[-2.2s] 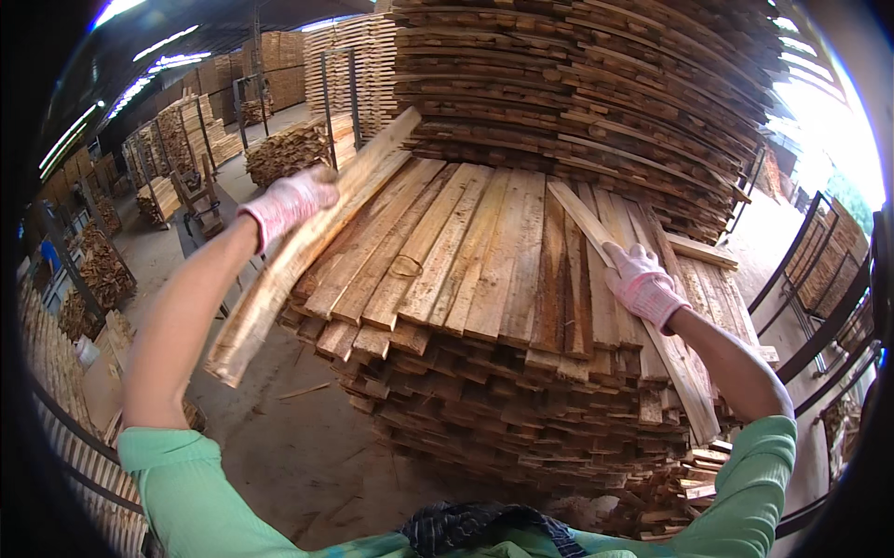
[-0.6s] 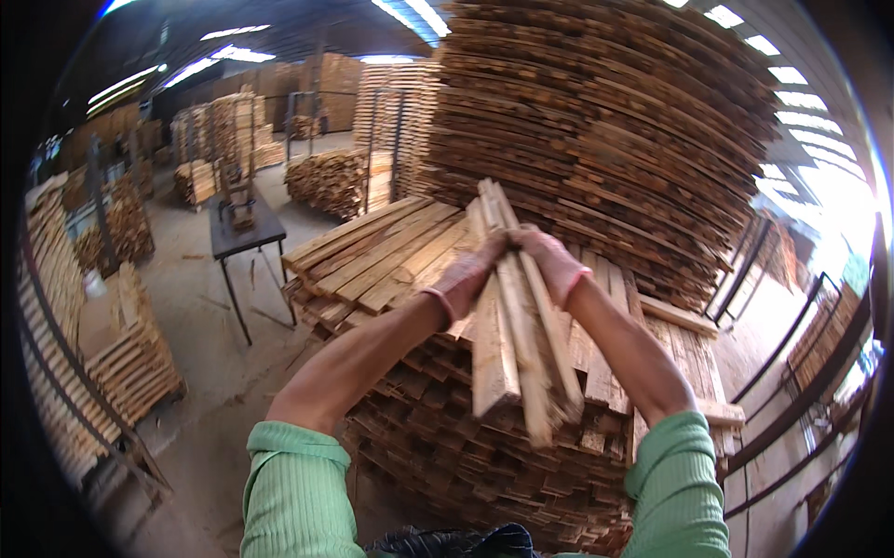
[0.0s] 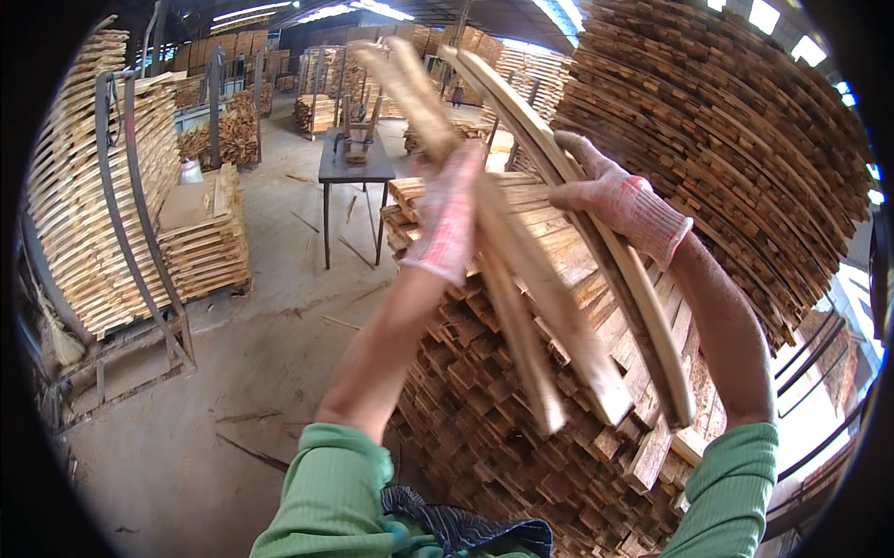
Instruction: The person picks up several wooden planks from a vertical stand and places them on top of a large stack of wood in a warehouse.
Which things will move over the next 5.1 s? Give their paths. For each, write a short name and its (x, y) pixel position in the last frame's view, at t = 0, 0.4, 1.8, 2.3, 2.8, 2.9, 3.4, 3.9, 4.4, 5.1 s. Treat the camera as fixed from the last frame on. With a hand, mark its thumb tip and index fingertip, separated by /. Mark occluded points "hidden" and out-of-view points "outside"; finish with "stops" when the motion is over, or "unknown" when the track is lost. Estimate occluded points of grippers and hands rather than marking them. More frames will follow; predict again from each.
pair of pale wooden slats: (482, 209) (359, 330) (427, 306) (458, 308) (519, 234) (501, 224) (522, 236) hidden hidden hidden
pair of narrow wooden slats: (594, 216) (578, 261) (571, 204) (593, 215) stops
left hand: (476, 150)/(449, 155) (358, 285)/(350, 288) (461, 282)/(415, 279) (459, 224)/(447, 228) (511, 269)/(510, 234) (521, 291)/(522, 243) (530, 398)/(557, 373) outside outside outside
right hand: (559, 199)/(561, 139) (593, 290)/(591, 251) (577, 218)/(569, 194) (495, 317)/(486, 252) (575, 282)/(568, 246) (559, 272)/(556, 243) (558, 251)/(558, 242) outside outside unknown

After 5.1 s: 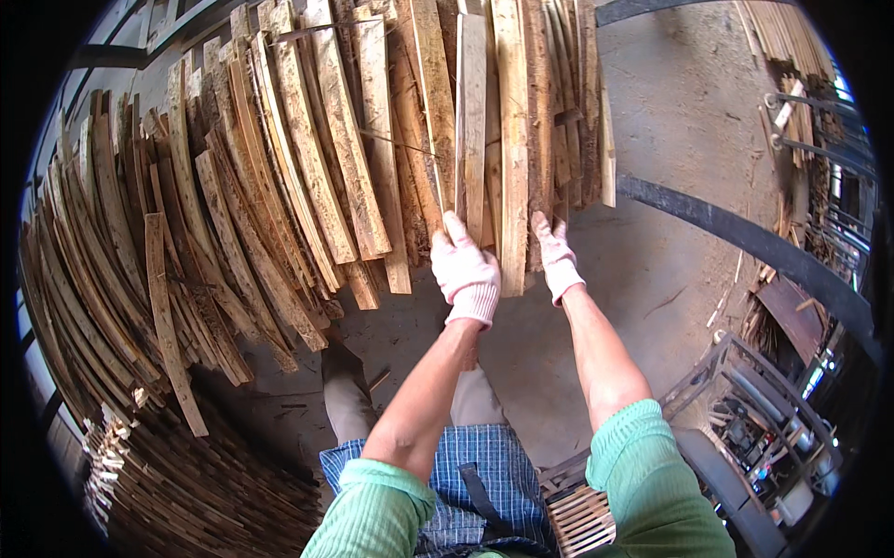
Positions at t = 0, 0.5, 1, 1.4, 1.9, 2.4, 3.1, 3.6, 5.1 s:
bundle of mixed rough planks: (489, 139) (478, 149) (429, 170) (420, 245) (351, 337) hidden hidden hidden hidden
long bark-faced plank: (471, 181) (442, 198) (379, 270) (412, 333) (360, 399) (147, 509) hidden hidden hidden
left hand: (483, 252)/(440, 214) (444, 265)/(436, 277) (356, 250)/(391, 270) (423, 379)/(391, 337) (335, 413)/(341, 355) unknown
right hand: (533, 237)/(558, 207) (534, 228)/(519, 225) (500, 206)/(481, 216) (509, 302)/(486, 290) (428, 390)/(435, 350) unknown

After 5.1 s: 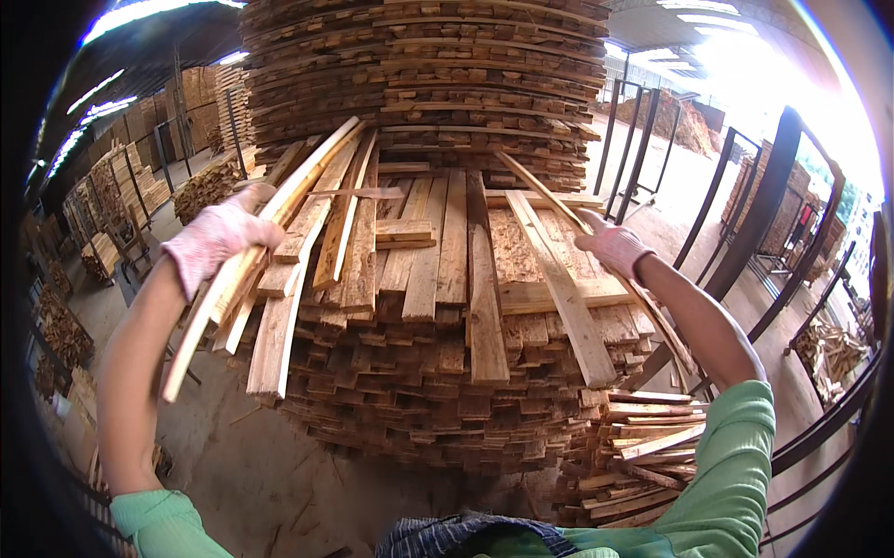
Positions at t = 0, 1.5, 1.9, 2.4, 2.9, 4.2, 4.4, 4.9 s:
bundle of mixed rough planks: (328, 230) (301, 241) (307, 238) (294, 240) (286, 251) (302, 247) (307, 249) (301, 256)
long bark-faced plank: (482, 272) (424, 290) (402, 292) stops
left hand: (277, 244)/(277, 201) (394, 256)/(372, 234) (307, 245)/(308, 216) (244, 170)/(246, 163) (265, 248)/(256, 218) (243, 261)/(233, 214) (248, 262)/(239, 213) (263, 257)/(248, 214)
right hand: (583, 252)/(576, 230) (381, 169)/(384, 165) (365, 196)/(369, 188) (361, 162)/(363, 149) (321, 246)/(293, 219) (502, 240)/(528, 211) (513, 241)/(526, 216) (500, 239)/(503, 219)

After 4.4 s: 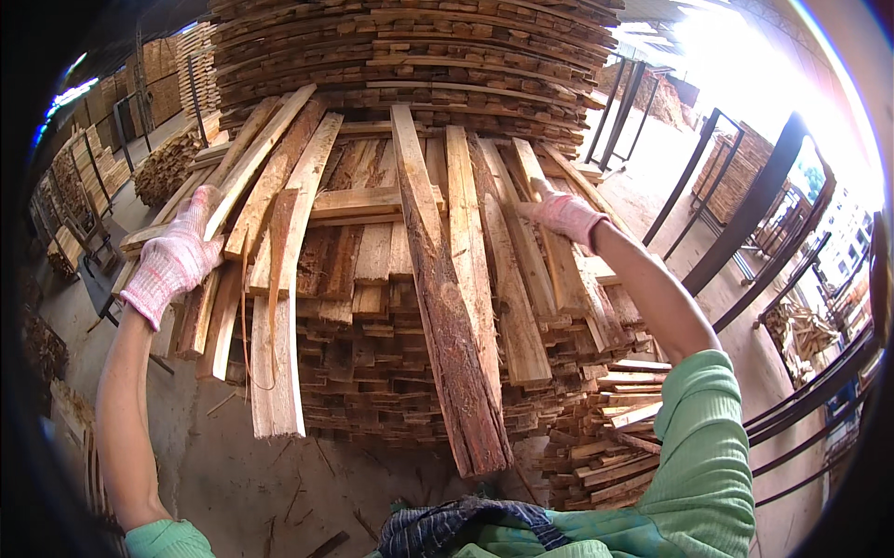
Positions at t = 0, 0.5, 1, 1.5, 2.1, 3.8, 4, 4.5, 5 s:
bundle of mixed rough planks: (286, 223) (282, 234) (265, 227) (269, 236) (270, 218) (262, 227) (266, 233) (275, 235) (268, 231)
left hand: (217, 245)/(204, 186) (237, 239)/(215, 187) (149, 163)/(171, 155) (197, 265)/(199, 208) (183, 162)/(218, 161) (285, 291)/(238, 227) (265, 230)/(230, 190) (263, 209)/(256, 202) (231, 231)/(212, 223)
right hand: (521, 212)/(532, 184) (509, 209)/(508, 186) (358, 166)/(340, 156) (384, 135)/(376, 126) (526, 219)/(526, 209) (563, 180)/(562, 181) (504, 200)/(516, 190) (278, 166)/(272, 161) (267, 211)/(276, 167)

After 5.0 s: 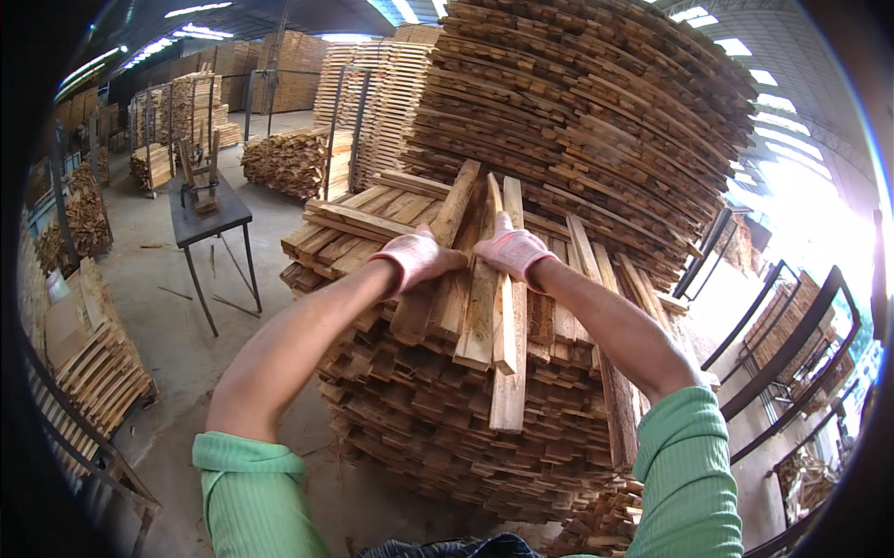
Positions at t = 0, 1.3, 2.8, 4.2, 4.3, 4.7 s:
bundle of mixed rough planks: (475, 272) (550, 255) (691, 361) (622, 358) (610, 357) (636, 358)
left hand: (462, 259)/(422, 242) (589, 227)/(569, 225) (739, 358)/(725, 340) (674, 326)/(654, 321) (658, 318)/(638, 302) (672, 309)/(662, 303)
right hand: (480, 256)/(487, 225) (536, 222)/(533, 219) (705, 340)/(699, 326) (635, 319)/(622, 302) (645, 314)/(636, 296) (679, 334)/(674, 324)

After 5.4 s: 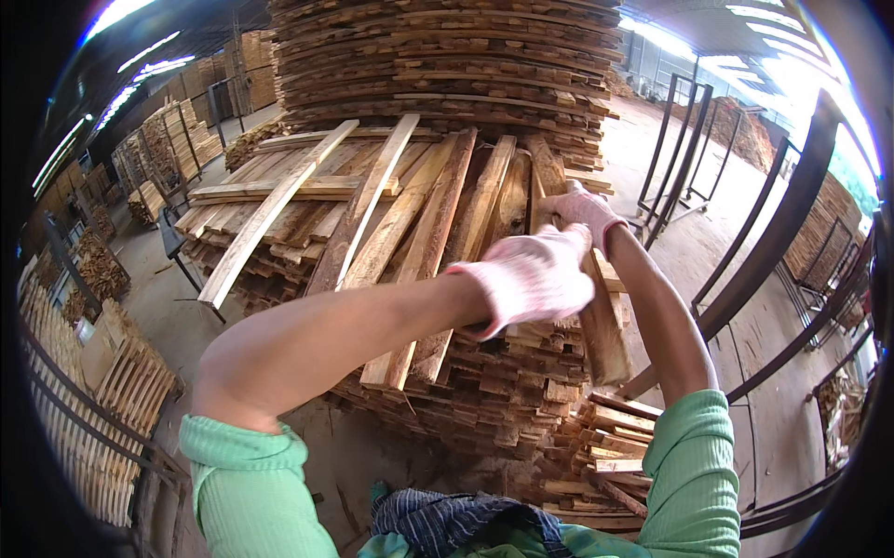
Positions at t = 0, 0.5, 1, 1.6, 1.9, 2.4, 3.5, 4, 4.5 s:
long bark-faced plank: (352, 230) (355, 237) (385, 248) (388, 279) hidden hidden hidden hidden hidden
left hand: (551, 278)/(554, 264) (359, 299)/(343, 245) (366, 309)/(357, 254) (364, 460)/(373, 418) (478, 551)/(505, 546) outside outside outside unknown
right hand: (537, 214)/(541, 205) (569, 206)/(569, 200) (542, 214)/(539, 198) (545, 557)/(548, 556) outside outside outside outside unknown

